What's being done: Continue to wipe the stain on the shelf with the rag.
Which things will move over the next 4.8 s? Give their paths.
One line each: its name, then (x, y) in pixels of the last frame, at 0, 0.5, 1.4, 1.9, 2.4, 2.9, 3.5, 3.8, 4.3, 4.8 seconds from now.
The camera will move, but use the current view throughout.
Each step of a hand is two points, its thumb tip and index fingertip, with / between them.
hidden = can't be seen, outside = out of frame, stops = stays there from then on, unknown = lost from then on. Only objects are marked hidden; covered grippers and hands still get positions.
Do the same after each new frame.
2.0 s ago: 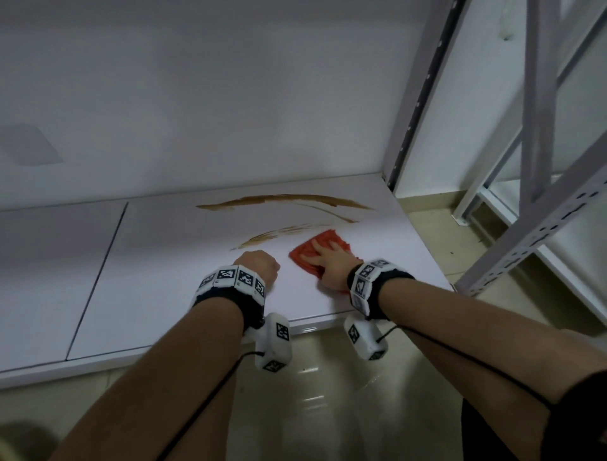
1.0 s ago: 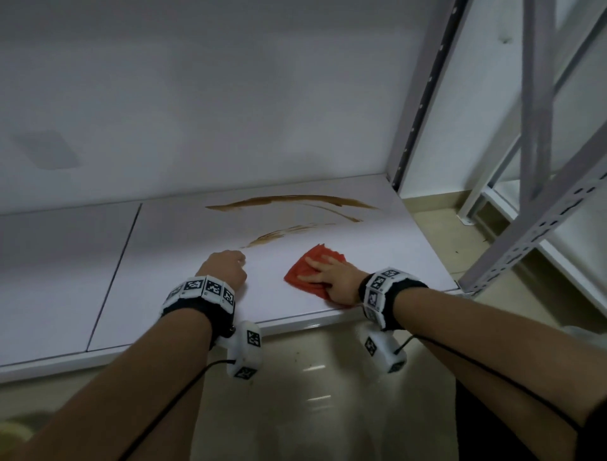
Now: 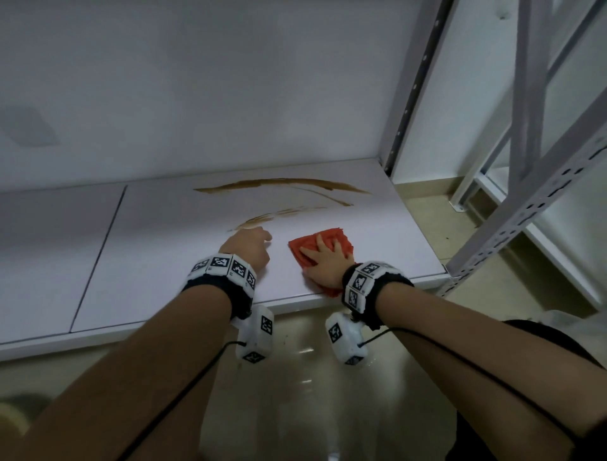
red rag: (321, 251) (315, 260) (213, 259) (220, 233) (226, 249) (251, 225) (231, 235) (264, 248) (248, 246) (283, 231)
left hand: (261, 245)/(269, 234) (289, 245)/(304, 241) (190, 254)/(196, 239) (232, 232)/(212, 218) (221, 248)/(232, 235) (251, 233)/(258, 223) (227, 237)/(236, 229) (266, 213)/(263, 227) (203, 233)/(204, 242) (205, 232)/(205, 248)
right hand: (306, 276)/(301, 245) (327, 242)/(322, 230) (302, 257)/(301, 250) (295, 251)/(302, 252) (297, 251)/(300, 251) (291, 248)/(293, 240) (300, 256)/(304, 254) (296, 248)/(304, 249) (233, 254)/(239, 237) (277, 247)/(259, 238)

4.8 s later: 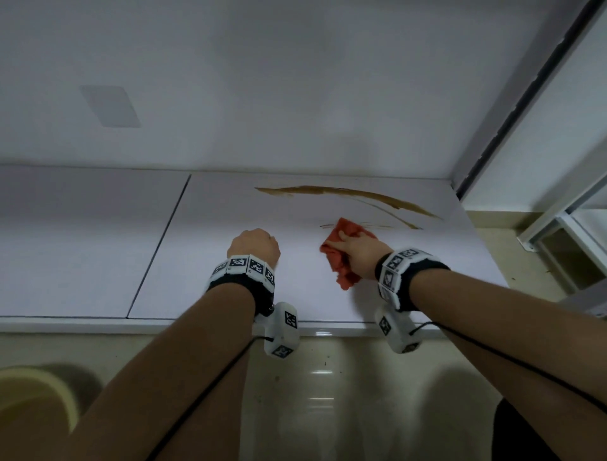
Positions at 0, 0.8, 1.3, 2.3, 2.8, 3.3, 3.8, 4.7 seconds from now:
red rag: (347, 249) (346, 248) (345, 232) (384, 239) (352, 233) (354, 244) (417, 238) (414, 234)
left hand: (268, 238)/(263, 254) (270, 239)/(267, 252) (272, 240)/(270, 251) (278, 239)/(276, 249) (281, 242)/(278, 250) (282, 241)/(281, 249) (308, 245)/(309, 247) (310, 240)/(311, 246)
right hand: (339, 266)/(320, 252) (337, 258)/(313, 246) (335, 241)/(317, 224) (362, 242)/(349, 228) (339, 243)/(323, 228) (342, 253)/(320, 242) (394, 228)/(391, 232) (397, 239)/(384, 221)

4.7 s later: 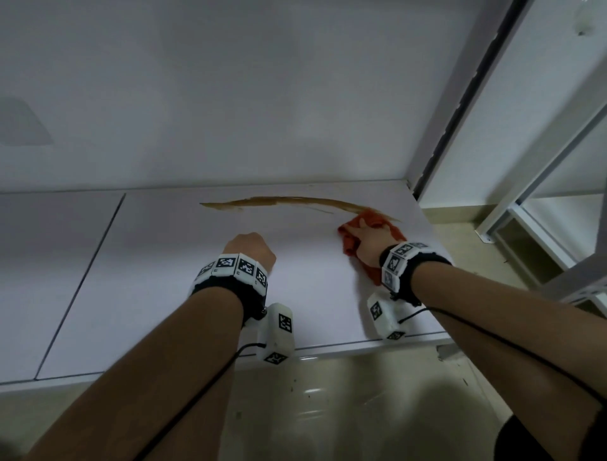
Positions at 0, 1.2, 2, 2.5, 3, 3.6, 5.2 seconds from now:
red rag: (371, 240) (334, 251) (388, 236) (368, 223) (367, 228) (393, 220) (347, 215)
left hand: (258, 259)/(258, 266) (267, 250)/(264, 258) (285, 253)/(287, 258) (285, 251)/(284, 257) (291, 243)/(290, 249) (288, 246)/(287, 253) (277, 243)/(281, 243)
right hand: (354, 247)/(340, 229) (315, 268)/(307, 239) (364, 238)/(362, 222) (344, 228)/(346, 211) (347, 231)/(352, 213) (365, 222)/(377, 206) (330, 225)/(338, 201)

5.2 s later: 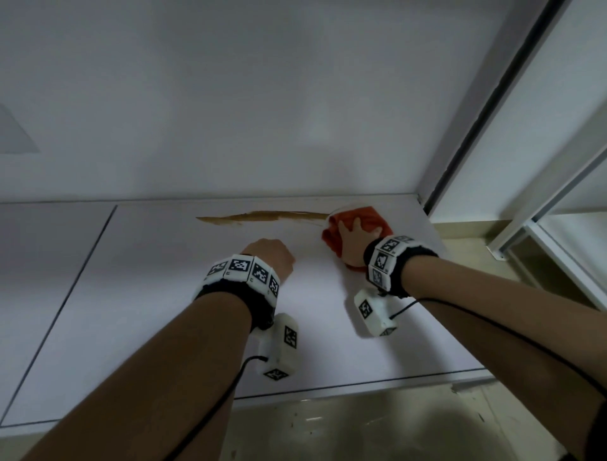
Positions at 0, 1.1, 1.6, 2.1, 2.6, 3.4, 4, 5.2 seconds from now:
red rag: (356, 233) (396, 223) (352, 211) (321, 241) (334, 239) (318, 243) (332, 205) hidden
left hand: (279, 263)/(284, 262) (280, 267)/(278, 270) (279, 267)/(281, 273) (278, 266)/(279, 265) (269, 255)/(285, 245) (237, 254)/(238, 267) (237, 256)/(239, 265) (232, 253)/(232, 265)
right hand: (338, 244)/(346, 217) (379, 239)/(377, 213) (328, 215)/(333, 198) (303, 254)/(295, 238) (310, 247)/(314, 234) (292, 252)/(296, 239) (306, 209)/(315, 192) unknown

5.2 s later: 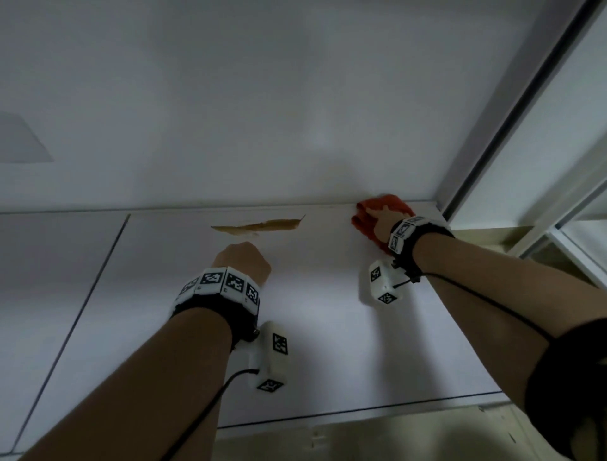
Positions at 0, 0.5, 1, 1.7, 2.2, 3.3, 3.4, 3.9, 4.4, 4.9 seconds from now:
red rag: hidden (320, 216) (346, 235) (333, 246) (300, 235) (290, 244) (318, 241) (272, 240) (345, 245) (266, 245)
left hand: (253, 264)/(254, 277) (253, 259)/(254, 271) (247, 271)/(250, 280) (247, 264)/(245, 265) (210, 288)/(211, 288) (212, 290)/(208, 296) (211, 289)/(206, 293) (214, 276)/(211, 284) (211, 296)/(206, 301) (197, 276)/(197, 272)

